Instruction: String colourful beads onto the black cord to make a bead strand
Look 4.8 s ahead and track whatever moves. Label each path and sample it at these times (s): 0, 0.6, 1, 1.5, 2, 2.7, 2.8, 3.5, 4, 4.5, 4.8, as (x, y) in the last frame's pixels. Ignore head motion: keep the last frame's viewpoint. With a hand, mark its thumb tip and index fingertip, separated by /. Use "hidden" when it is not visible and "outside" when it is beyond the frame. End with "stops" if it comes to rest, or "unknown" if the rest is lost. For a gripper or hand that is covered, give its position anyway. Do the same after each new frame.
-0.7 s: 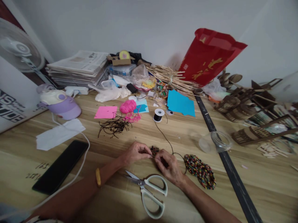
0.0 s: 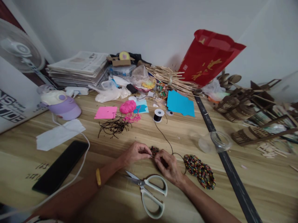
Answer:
black cord strung with colourful beads: (163, 163) (163, 163) (164, 163) (162, 164) (161, 166) (162, 162) (162, 162) (158, 168) stops
right hand: (156, 160)/(156, 163) (157, 159)/(157, 163) (156, 160)/(156, 163) (153, 164)/(153, 162) (154, 166)/(157, 166) (155, 160)/(153, 159) (155, 160)/(154, 158) (157, 157)/(155, 159) (158, 155)/(157, 157) stops

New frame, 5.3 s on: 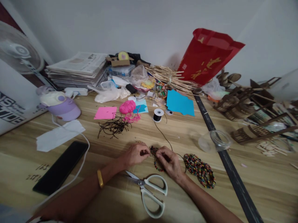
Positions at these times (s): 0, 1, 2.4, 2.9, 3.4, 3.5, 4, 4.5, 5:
left hand: (148, 154)/(150, 156) (151, 157)/(151, 155) (151, 157)/(152, 156) (151, 158)/(152, 156) (151, 159)/(152, 157) (151, 159)/(152, 157) (152, 159)/(152, 157) (152, 160)/(152, 158) (153, 157)/(152, 158)
right hand: (158, 155)/(157, 158) (156, 159)/(156, 162) (156, 159)/(156, 162) stops

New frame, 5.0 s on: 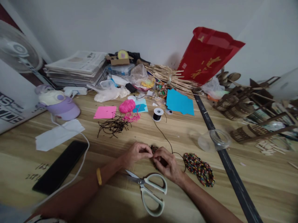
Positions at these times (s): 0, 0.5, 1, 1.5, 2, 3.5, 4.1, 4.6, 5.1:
right hand: (155, 160)/(153, 160) (157, 157)/(154, 157) (154, 157)/(154, 157) (156, 156)/(154, 157) (158, 153)/(156, 156) (156, 157)/(155, 159) stops

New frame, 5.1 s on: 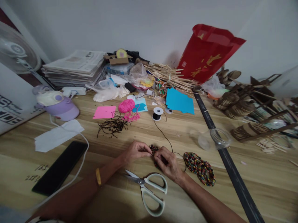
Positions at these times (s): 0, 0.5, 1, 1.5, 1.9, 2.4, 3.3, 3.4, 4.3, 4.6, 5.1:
left hand: (151, 156)/(151, 155) (151, 157)/(152, 155) (153, 159)/(153, 157) (153, 158)/(152, 157) (152, 154)/(150, 154) (150, 152)/(148, 152) (149, 150)/(147, 151) (149, 151)/(147, 151) (149, 150)/(148, 148) (152, 155)/(151, 153) (152, 154)/(152, 151)
right hand: (156, 157)/(155, 159) (156, 157)/(155, 159) (155, 158)/(155, 160) (154, 160)/(154, 158) (154, 161)/(153, 161) (152, 163)/(151, 158) (151, 167)/(149, 160) (152, 168)/(149, 160) (161, 149)/(160, 151) (149, 163)/(152, 154) (153, 157)/(153, 157)

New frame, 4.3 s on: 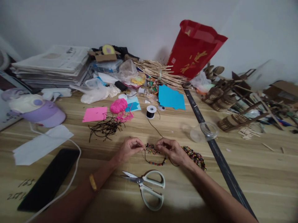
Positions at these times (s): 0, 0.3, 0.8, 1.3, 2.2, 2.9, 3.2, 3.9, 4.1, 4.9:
left hand: (145, 149)/(144, 148) (148, 154)/(147, 152) (149, 153)/(148, 150) (144, 146)/(145, 146) (148, 153)/(147, 156) (142, 147)/(145, 147) (143, 148)/(145, 149) (146, 154)/(146, 152) stops
right hand: (157, 147)/(156, 149) (146, 162)/(148, 152) (149, 155)/(150, 156) (151, 154)/(151, 157) (150, 154)/(149, 156) (152, 151)/(151, 152) (152, 152)/(150, 153) (152, 155)/(151, 157) stops

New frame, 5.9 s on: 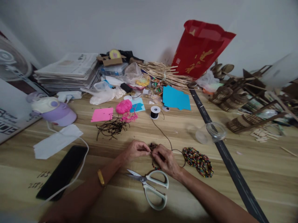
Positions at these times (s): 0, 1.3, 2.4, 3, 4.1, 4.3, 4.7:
left hand: (150, 155)/(150, 153) (151, 157)/(149, 154) (150, 155)/(149, 154) (147, 148)/(149, 149) (148, 150)/(150, 149) (149, 151)/(150, 150) (149, 152)/(150, 151)

